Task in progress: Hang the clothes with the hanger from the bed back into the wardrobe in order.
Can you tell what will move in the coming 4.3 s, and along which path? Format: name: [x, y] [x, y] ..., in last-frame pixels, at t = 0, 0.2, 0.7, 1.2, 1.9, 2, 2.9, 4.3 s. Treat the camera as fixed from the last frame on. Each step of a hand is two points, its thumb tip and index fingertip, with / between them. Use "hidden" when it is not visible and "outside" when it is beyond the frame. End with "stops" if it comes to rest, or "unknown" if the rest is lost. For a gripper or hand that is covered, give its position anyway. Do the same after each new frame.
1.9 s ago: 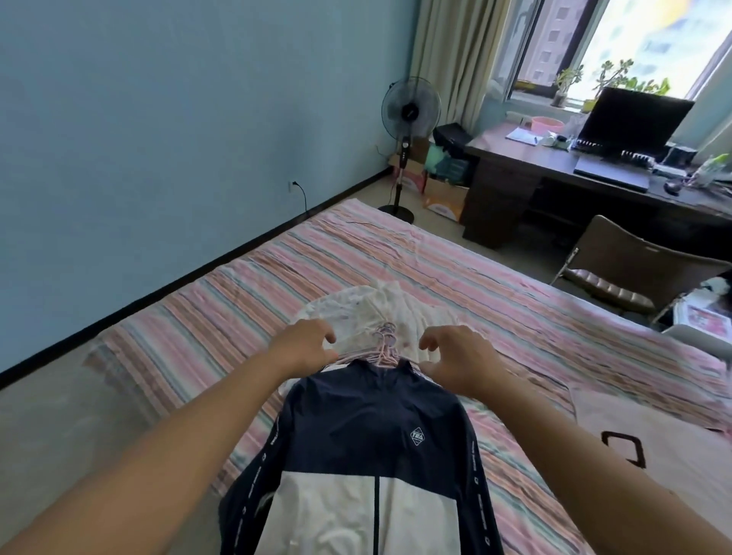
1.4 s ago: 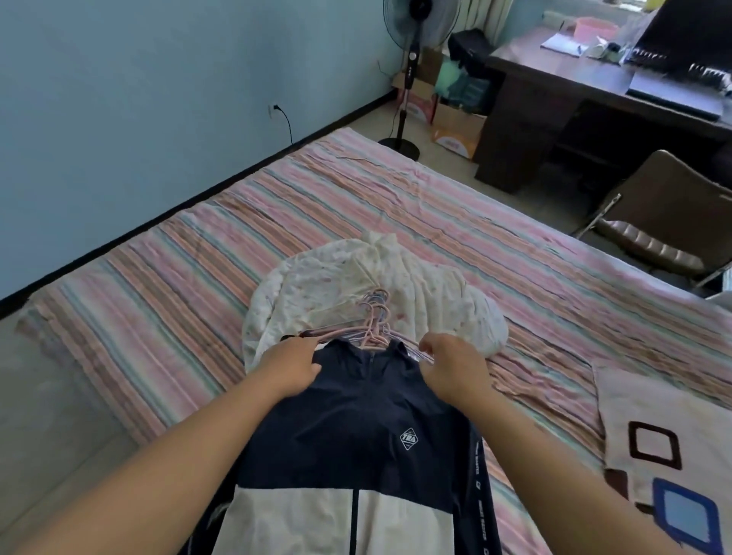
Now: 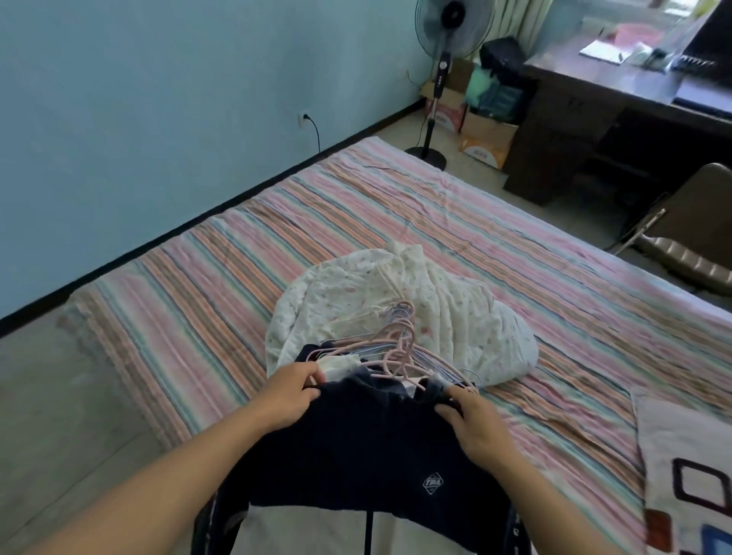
navy and white jacket on pink hanger: [368, 486] [357, 520] outside hidden hidden hidden hidden hidden
left hand: [317, 391]/[322, 385] [301, 413]/[297, 414] outside unknown
right hand: [437, 406]/[437, 406] [432, 423]/[428, 431] outside unknown

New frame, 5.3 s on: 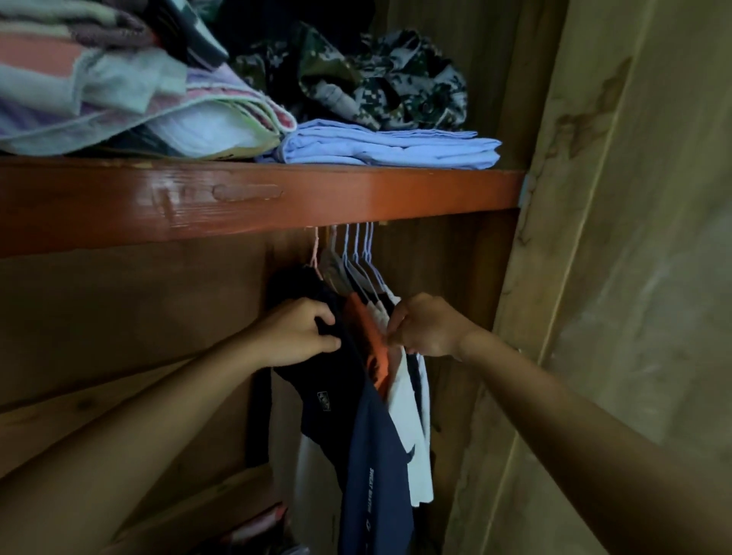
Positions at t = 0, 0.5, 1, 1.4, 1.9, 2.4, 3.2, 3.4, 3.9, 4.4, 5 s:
left hand: [342, 341]/[336, 322] [474, 400]/[470, 368] outside unknown
right hand: [387, 340]/[392, 342] [517, 440]/[519, 420] outside unknown

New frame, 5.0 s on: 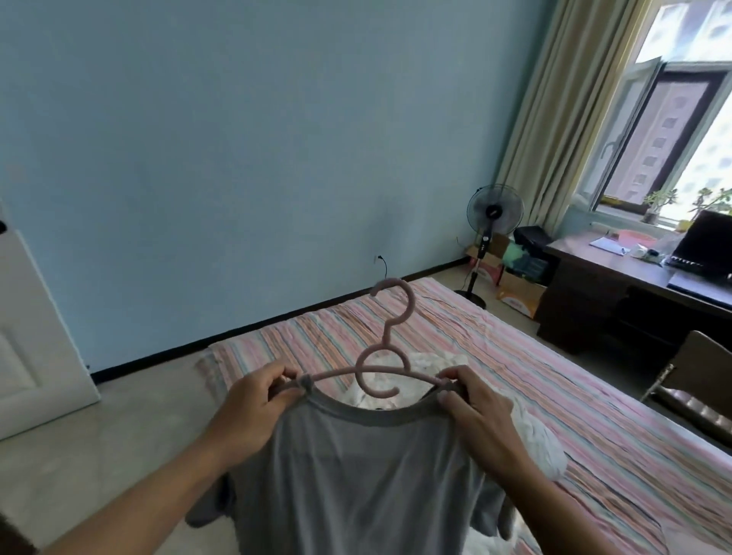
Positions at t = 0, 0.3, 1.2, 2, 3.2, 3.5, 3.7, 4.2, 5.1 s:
gray T-shirt on pink hanger: [360, 492] [250, 520] hidden hidden hidden hidden hidden hidden hidden
left hand: [302, 389]/[302, 389] [177, 378]/[168, 365] unknown
right hand: [437, 386]/[432, 385] [357, 350]/[355, 362] outside unknown

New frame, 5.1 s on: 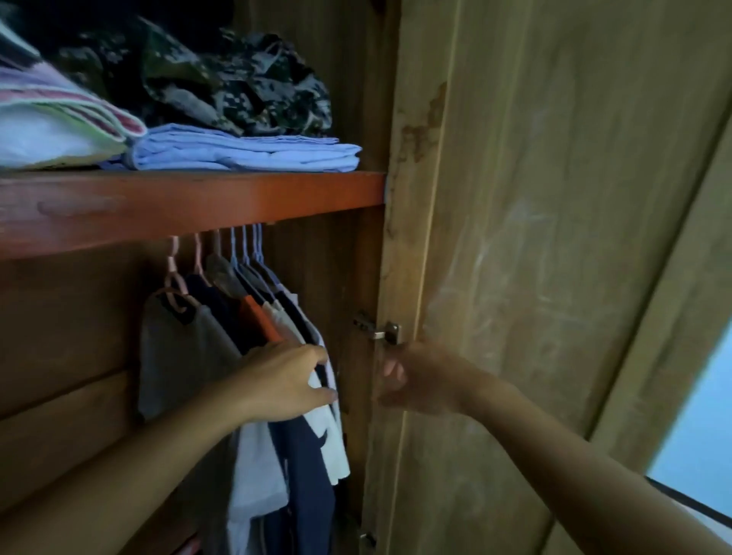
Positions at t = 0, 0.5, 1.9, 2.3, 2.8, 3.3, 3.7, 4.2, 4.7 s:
left hand: [342, 388]/[330, 359] [502, 437]/[498, 410] unknown
right hand: [375, 396]/[379, 375] [543, 470]/[548, 439] unknown

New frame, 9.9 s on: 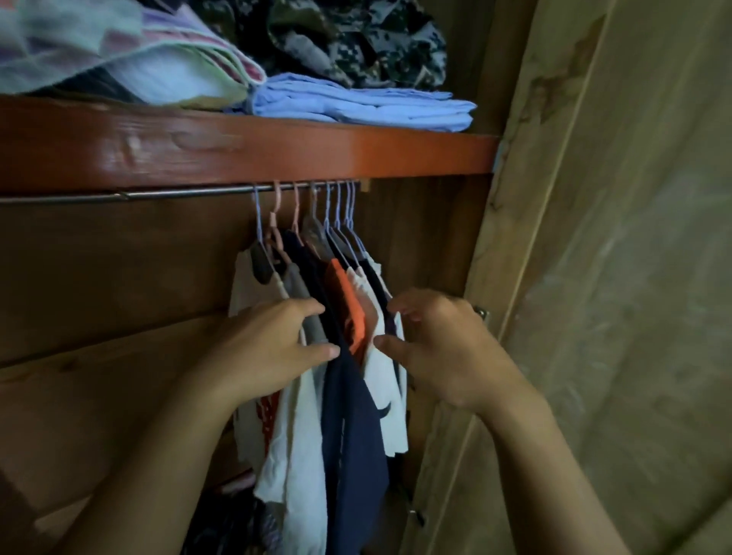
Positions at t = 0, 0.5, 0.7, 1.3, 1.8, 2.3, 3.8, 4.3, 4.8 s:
left hand: [342, 343]/[327, 292] [451, 401]/[445, 342] [528, 471]/[527, 392] outside unknown
right hand: [373, 337]/[383, 312] [510, 435]/[527, 387] [623, 537]/[655, 492] unknown

